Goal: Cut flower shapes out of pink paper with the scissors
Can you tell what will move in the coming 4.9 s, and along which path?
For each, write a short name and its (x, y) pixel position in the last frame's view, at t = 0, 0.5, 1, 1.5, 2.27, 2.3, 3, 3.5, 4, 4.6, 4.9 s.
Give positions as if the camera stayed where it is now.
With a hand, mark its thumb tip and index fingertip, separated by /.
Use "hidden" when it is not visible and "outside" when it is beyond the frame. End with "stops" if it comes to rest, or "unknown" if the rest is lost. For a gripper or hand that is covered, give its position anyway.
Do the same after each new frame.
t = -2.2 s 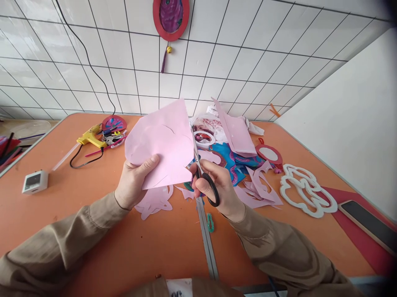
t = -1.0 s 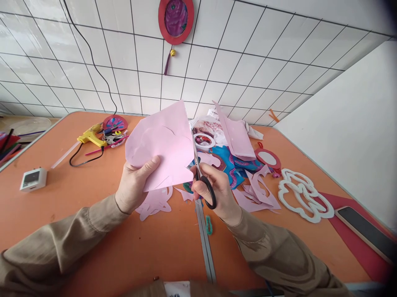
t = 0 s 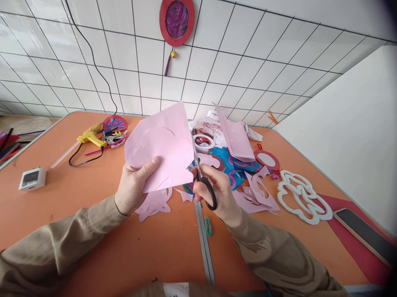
black-handled scissors: (199, 172) (200, 171) (202, 171) (204, 170) stops
left hand: (161, 155)/(158, 153) (161, 155)/(158, 152) (161, 154)/(157, 153) (160, 153)/(158, 149) (160, 152)/(157, 148) (160, 152)/(157, 148) (159, 151)/(159, 139) (159, 150)/(158, 136) (162, 154)/(163, 147) stops
right hand: (190, 181)/(193, 182) (193, 184)/(194, 181) (194, 183)/(196, 181) (199, 184)/(200, 182) (198, 184)/(199, 182) (198, 184)/(199, 182) (215, 193)/(204, 184) (214, 192)/(204, 184) (210, 189)/(201, 182) stops

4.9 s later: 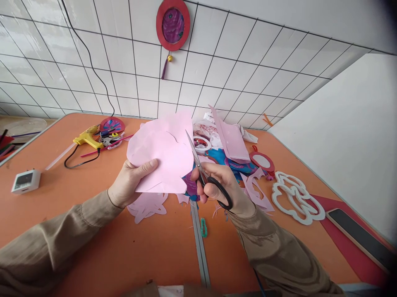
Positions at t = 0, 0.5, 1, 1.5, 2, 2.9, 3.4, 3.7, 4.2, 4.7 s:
pink paper sheet: (163, 153) (162, 153) (162, 152) (162, 153) (162, 151) (166, 155) (166, 153) (167, 155) (145, 134) (159, 148)
black-handled scissors: (201, 170) (201, 170) (201, 170) (202, 171) (205, 173) (205, 172) (204, 172) (205, 172) (190, 177) (186, 186)
left hand: (161, 159)/(160, 152) (160, 158)/(161, 147) (160, 159)/(160, 150) (159, 159)/(160, 148) (158, 158)/(159, 143) (160, 158)/(160, 151) (162, 158)/(161, 152) (162, 160)/(162, 155) (147, 145)/(143, 144) (154, 154)/(157, 141)
right hand: (205, 190)/(194, 181) (203, 189)/(195, 182) (199, 189)/(195, 182) (199, 188)/(197, 182) (209, 196)/(201, 186) (212, 193)/(203, 186) (211, 190)/(201, 185) (212, 193)/(202, 185) (187, 191)/(191, 174) (191, 194)/(190, 187)

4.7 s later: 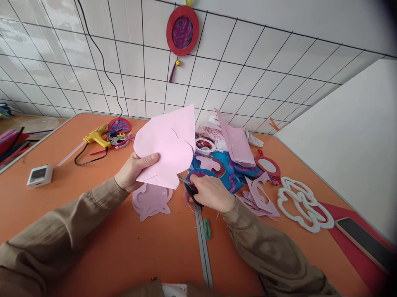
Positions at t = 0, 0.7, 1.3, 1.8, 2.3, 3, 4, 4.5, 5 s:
pink paper sheet: (166, 148) (178, 163) (180, 164) (179, 164) (182, 164) (180, 166) (177, 159) (172, 152) (171, 155)
black-handled scissors: (190, 186) (199, 197) (199, 197) (199, 197) (199, 197) (199, 197) (199, 197) (194, 193) (193, 192)
left hand: (161, 154)/(164, 141) (174, 167)/(174, 157) (176, 170)/(177, 163) (177, 170)/(178, 162) (174, 176)/(180, 169) (177, 169)/(179, 162) (174, 163)/(171, 146) (169, 157)/(169, 143) (171, 159)/(169, 148)
right hand: (194, 195)/(194, 188) (196, 171)/(197, 181) (190, 173)/(198, 185) (189, 173)/(197, 184) (192, 170)/(198, 182) (190, 172)/(196, 184) (202, 165)/(199, 176) (194, 192)/(188, 183) (196, 194)/(189, 184)

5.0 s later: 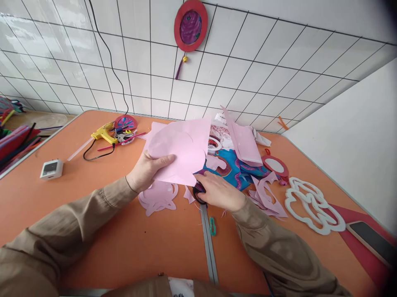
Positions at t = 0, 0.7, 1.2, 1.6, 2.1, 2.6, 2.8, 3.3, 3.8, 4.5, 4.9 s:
pink paper sheet: (179, 152) (174, 144) (167, 136) (173, 144) (177, 149) (169, 140) (168, 138) (170, 141) (178, 152) (180, 154) (180, 154)
black-handled scissors: (198, 190) (229, 150) (222, 162) (213, 163) (214, 163) (216, 161) (214, 164) (213, 164) (215, 165) stops
left hand: (178, 155)/(176, 144) (173, 149)/(172, 138) (168, 142)/(164, 130) (173, 149)/(171, 142) (177, 153)/(173, 140) (169, 146)/(167, 139) (168, 145)/(164, 134) (170, 147)/(168, 139) (179, 157)/(172, 142) (180, 158)/(175, 142) (181, 159)/(176, 144)
right hand: (202, 192)/(195, 181) (244, 162)/(216, 155) (234, 182)/(216, 176) (219, 175)/(205, 175) (218, 174)/(200, 172) (215, 171)/(203, 172) (220, 176)/(203, 175) (219, 177)/(202, 176) (220, 173)/(209, 180) (213, 178)/(212, 177) (213, 180)/(215, 178)

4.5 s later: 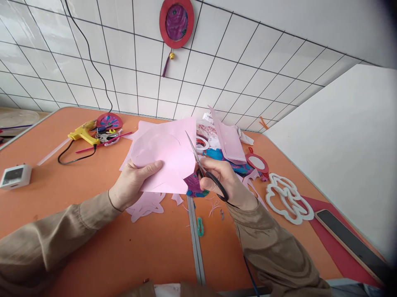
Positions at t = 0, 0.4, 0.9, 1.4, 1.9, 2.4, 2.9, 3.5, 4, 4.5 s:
left hand: (165, 160)/(161, 142) (166, 161)/(162, 145) (166, 160)/(161, 143) (166, 160)/(162, 144) (166, 160)/(161, 144) (166, 160)/(161, 144) (166, 161)/(164, 147) (167, 161)/(164, 155) stops
right hand: (198, 181)/(198, 179) (198, 183)/(201, 179) (198, 184)/(198, 179) (199, 184)/(196, 177) (198, 185)/(195, 176) (198, 184)/(197, 178) (200, 186)/(197, 179) (205, 188)/(199, 180) stops

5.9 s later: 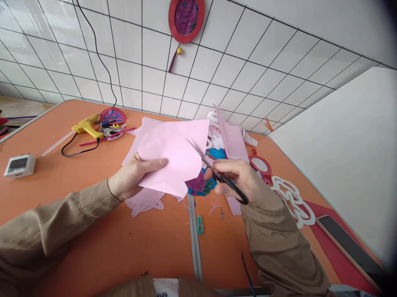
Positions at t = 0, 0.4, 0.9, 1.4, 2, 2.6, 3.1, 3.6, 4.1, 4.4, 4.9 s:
right hand: (212, 191)/(209, 184) (214, 191)/(209, 184) (213, 192)/(210, 185) (214, 191)/(209, 184) (213, 189)/(210, 184) (213, 188)/(210, 185) (215, 191)/(213, 186) (216, 194)/(214, 186) (217, 199)/(215, 188) (219, 201)/(215, 189) (219, 202)/(214, 190)

